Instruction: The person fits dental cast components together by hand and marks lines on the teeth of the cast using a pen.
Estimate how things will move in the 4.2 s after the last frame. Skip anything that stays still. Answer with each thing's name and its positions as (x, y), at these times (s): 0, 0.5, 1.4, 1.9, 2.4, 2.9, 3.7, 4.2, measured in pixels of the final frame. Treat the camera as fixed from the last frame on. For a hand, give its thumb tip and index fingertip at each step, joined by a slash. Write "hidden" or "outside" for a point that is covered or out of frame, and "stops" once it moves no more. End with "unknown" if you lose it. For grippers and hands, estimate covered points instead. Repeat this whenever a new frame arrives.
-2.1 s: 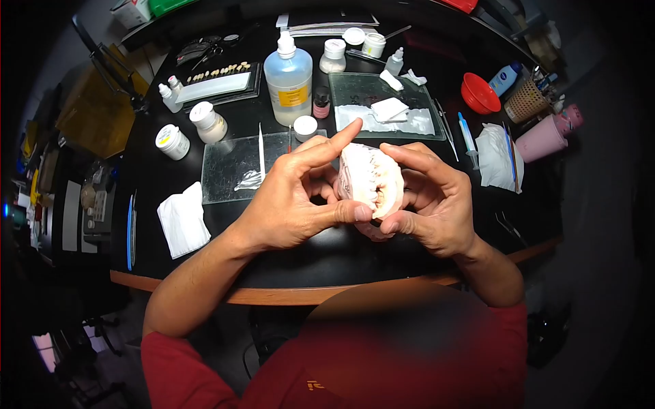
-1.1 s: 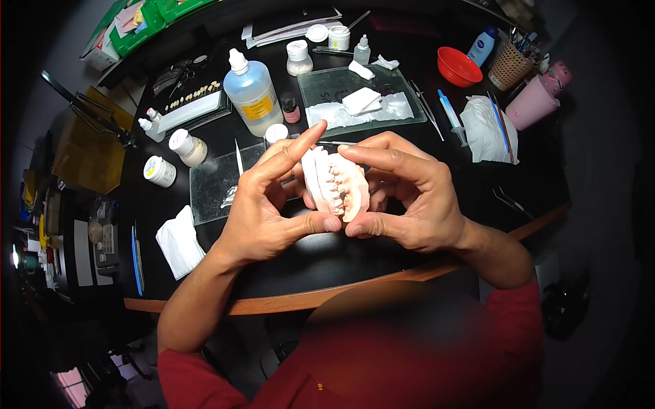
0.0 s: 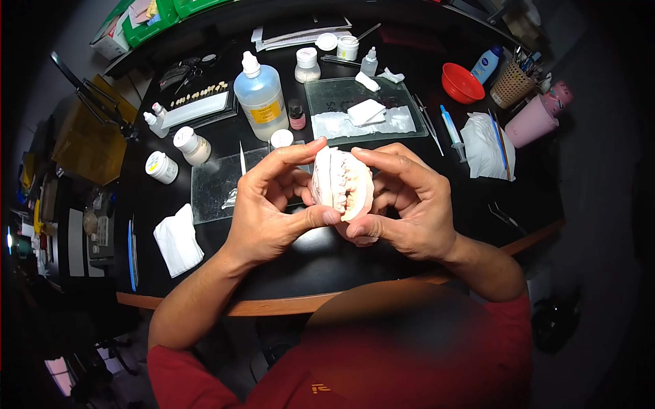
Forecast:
plaster dental cast (upper and lower set): (342, 184) (337, 186) (332, 188) (333, 190) (335, 186) (342, 187) (334, 191) (325, 180)
left hand: (339, 218)/(326, 141) (325, 202)/(324, 149) (322, 187)/(329, 153) (319, 185)/(330, 150) (316, 194)/(328, 147) (325, 212)/(333, 141) (318, 226)/(324, 152) (319, 212)/(310, 131)
right hand: (350, 227)/(353, 154) (345, 223)/(355, 163) (341, 224)/(354, 172) (340, 232)/(356, 172) (343, 231)/(357, 164) (347, 240)/(361, 161) (348, 244)/(355, 174) (344, 230)/(346, 156)

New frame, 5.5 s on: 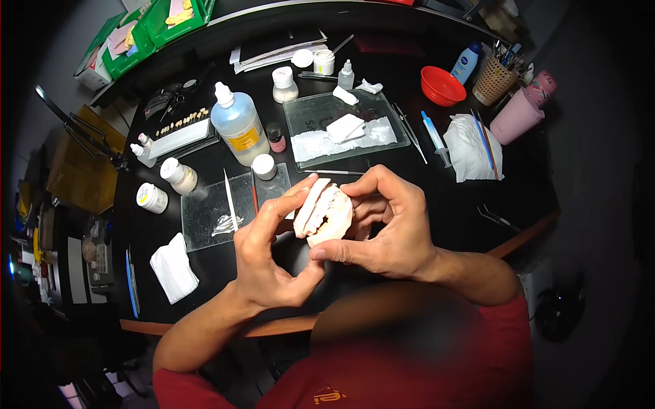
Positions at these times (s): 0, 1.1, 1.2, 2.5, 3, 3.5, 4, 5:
plaster dental cast (upper and lower set): (323, 213) (308, 224) (305, 225) (272, 216) (274, 220) (281, 230) (277, 235) (285, 228)
black pen: (318, 77) (318, 77) (318, 77) (318, 77) (318, 77) (306, 79) (304, 55) (396, 161)
left hand: (317, 251)/(309, 196) (337, 240)/(300, 196) (336, 243)/(298, 197) (305, 232)/(267, 183) (308, 234)/(274, 185) (313, 245)/(274, 200) (312, 248)/(275, 205) (314, 246)/(282, 196)
right hand: (319, 253)/(346, 206) (298, 269)/(342, 223) (300, 272)/(341, 225) (400, 109)/(399, 105) (324, 79)/(320, 71) (322, 78)/(320, 72) (317, 67)/(314, 50) (377, 157)/(393, 148)

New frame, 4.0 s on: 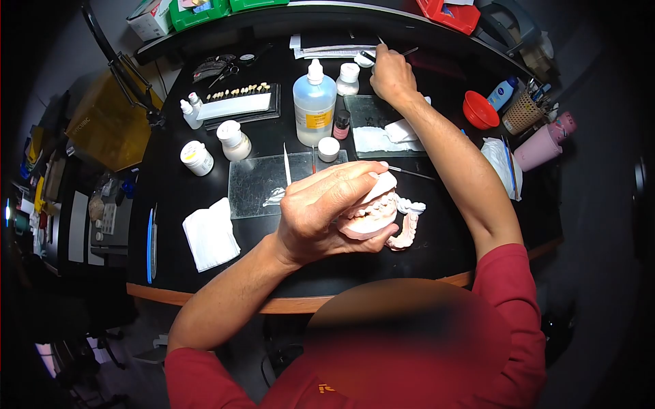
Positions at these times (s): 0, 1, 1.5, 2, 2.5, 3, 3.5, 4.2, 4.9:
plaster dental cast (upper and lower set): (368, 206) (369, 202) (372, 205) (374, 209) (376, 212) (382, 225) stops
black pen: (369, 57) (456, 164) (444, 195) (451, 209) (457, 222) (458, 237) (458, 235) (459, 237) (467, 223)
left hand: (391, 223)/(382, 176) (386, 224)/(377, 172) (389, 231)/(382, 175) (392, 234)/(385, 177) (391, 236)/(388, 182) (396, 243)/(395, 203) (397, 246)/(394, 208) (398, 245)/(394, 208) (404, 252)/(400, 207)
right hand: (381, 71)/(381, 55) (449, 157)/(463, 153) (428, 185)/(438, 171) (432, 203)/(441, 186) (426, 217)/(432, 205) (419, 232)/(430, 226) (418, 233)/(429, 226) (420, 235)/(429, 228) (433, 228)/(443, 221)

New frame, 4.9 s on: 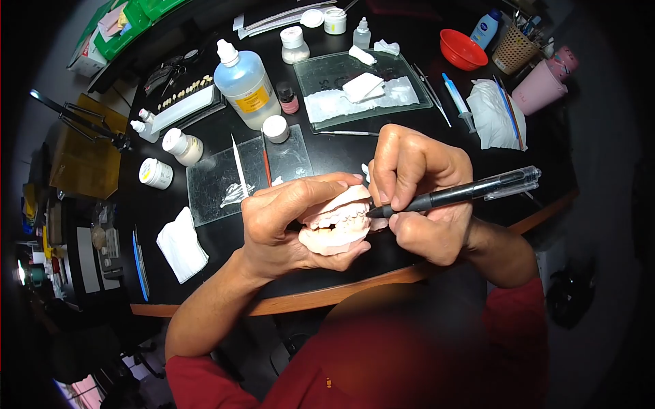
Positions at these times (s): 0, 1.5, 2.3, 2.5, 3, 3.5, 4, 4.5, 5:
black pen: (454, 194) (447, 183) (441, 177) (441, 177) (445, 175) (462, 181) stops
left hand: (368, 245)/(349, 190) (366, 250)/(349, 196) (366, 250)/(352, 198) (366, 249)/(352, 197) (366, 252)/(352, 195) (367, 259)/(339, 192) (366, 261)/(339, 193) (368, 252)/(350, 190) (366, 253)/(351, 191)

